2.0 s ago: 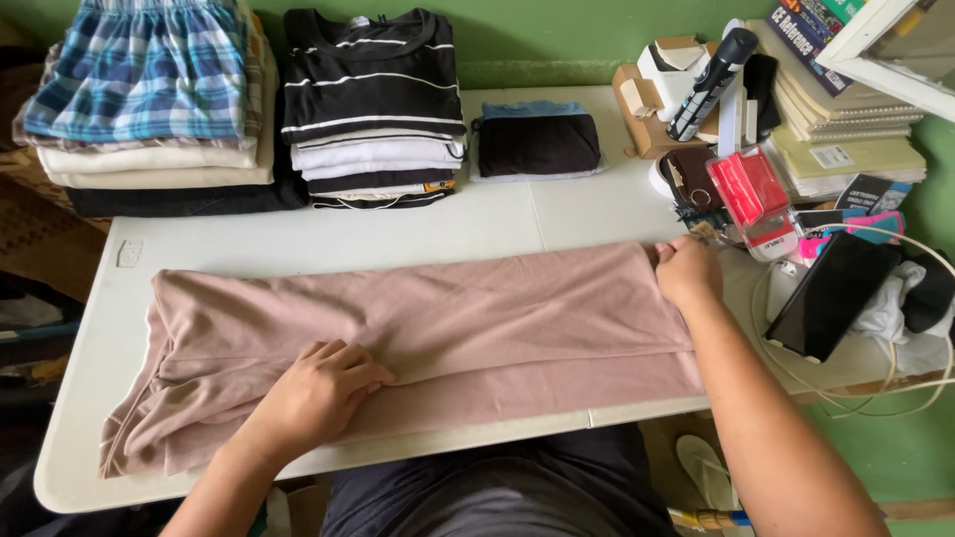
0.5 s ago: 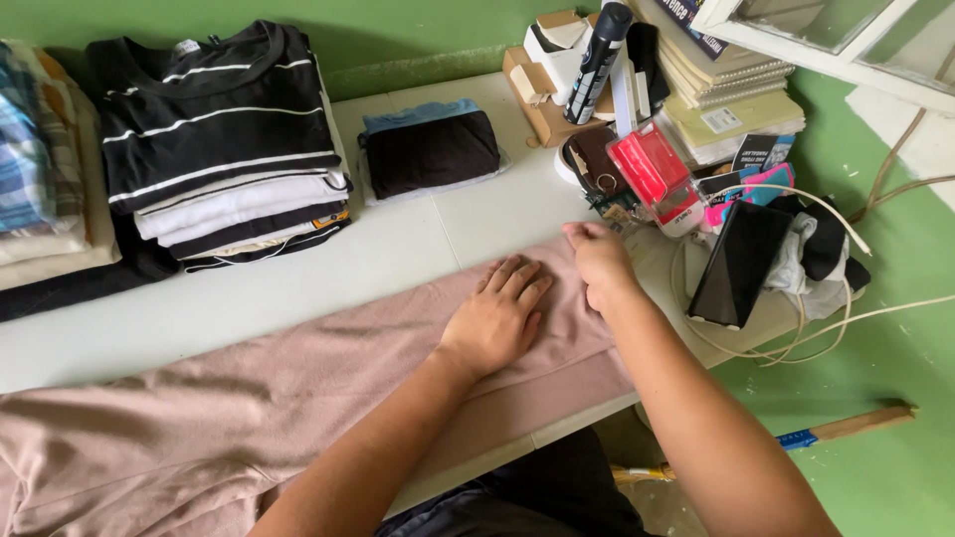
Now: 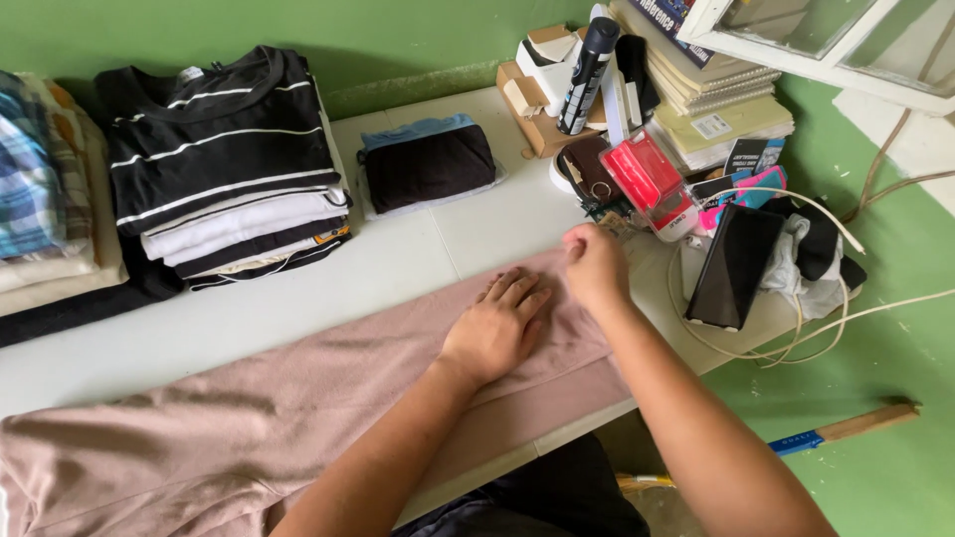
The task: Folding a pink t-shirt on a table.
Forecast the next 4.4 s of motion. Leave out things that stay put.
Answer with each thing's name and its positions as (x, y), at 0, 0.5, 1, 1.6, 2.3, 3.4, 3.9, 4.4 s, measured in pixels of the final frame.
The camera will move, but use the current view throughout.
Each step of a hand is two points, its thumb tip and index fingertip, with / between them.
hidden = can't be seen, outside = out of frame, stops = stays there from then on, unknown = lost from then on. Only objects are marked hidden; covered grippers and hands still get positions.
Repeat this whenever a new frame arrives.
dusty pink garment: (313, 415) (313, 416) (326, 410) (323, 407) (329, 414) (346, 413) stops
left hand: (538, 322)/(546, 290) (550, 350)/(561, 300) (549, 355)/(564, 302) (569, 367)/(568, 331) (500, 370)/(521, 343) (305, 490)/(302, 467) (300, 479)/(290, 461) (284, 490)/(295, 471)
right hand: (576, 241)/(570, 238) (571, 243)/(570, 229) (569, 237)/(569, 223) (592, 323)/(609, 319) (603, 319)/(605, 282) (377, 461)/(355, 418) (385, 429)/(374, 416) (418, 436)/(385, 422)

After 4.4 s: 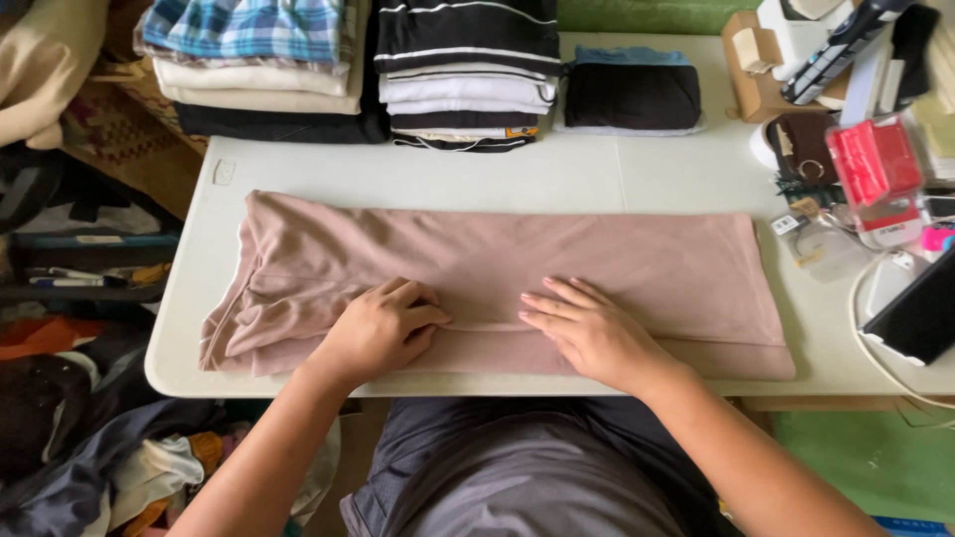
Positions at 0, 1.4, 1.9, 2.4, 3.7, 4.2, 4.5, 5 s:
dusty pink garment: (495, 291) (472, 295) (489, 292) (499, 297) (530, 298) (533, 298) stops
left hand: (432, 332)/(444, 321) (558, 304)/(554, 250) (567, 329)/(551, 248) (576, 334)/(544, 233) (253, 306)/(255, 290) (263, 194)/(247, 235) (280, 193)/(264, 221) (245, 187)/(249, 207)
right hand: (551, 336)/(526, 312) (673, 256)/(686, 222) (740, 241)/(768, 234) (746, 246)/(765, 236) (455, 270)/(450, 223) (450, 275)/(445, 226) (452, 278)/(447, 224) (457, 262)/(450, 219)

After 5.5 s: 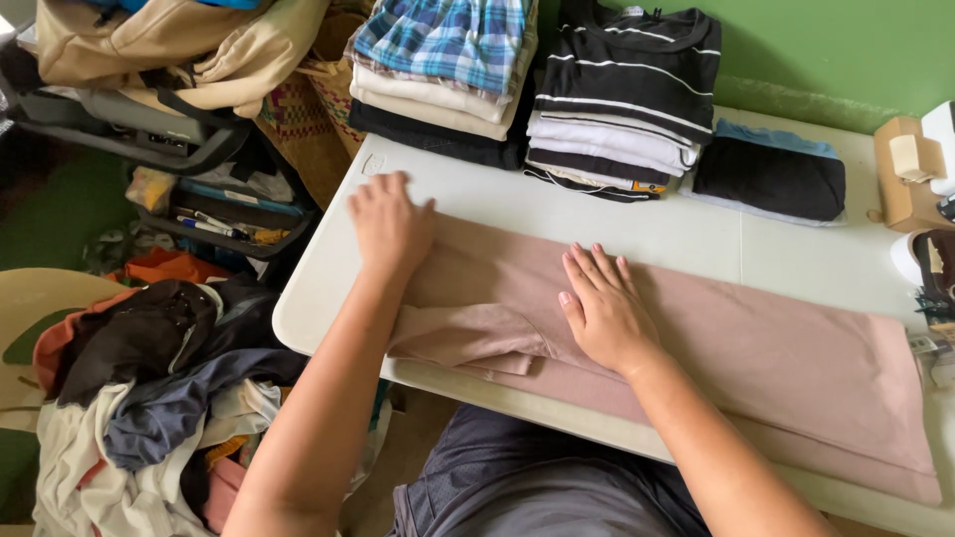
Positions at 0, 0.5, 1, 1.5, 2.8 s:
left hand: (432, 204)/(406, 182) (470, 264)/(459, 221) (413, 296)/(426, 281) (418, 359)/(420, 335) (418, 349)/(410, 349)
right hand: (566, 292)/(571, 251) (555, 303)/(574, 252) (508, 338)/(510, 335) (499, 324)/(500, 323) (533, 365)/(535, 350)

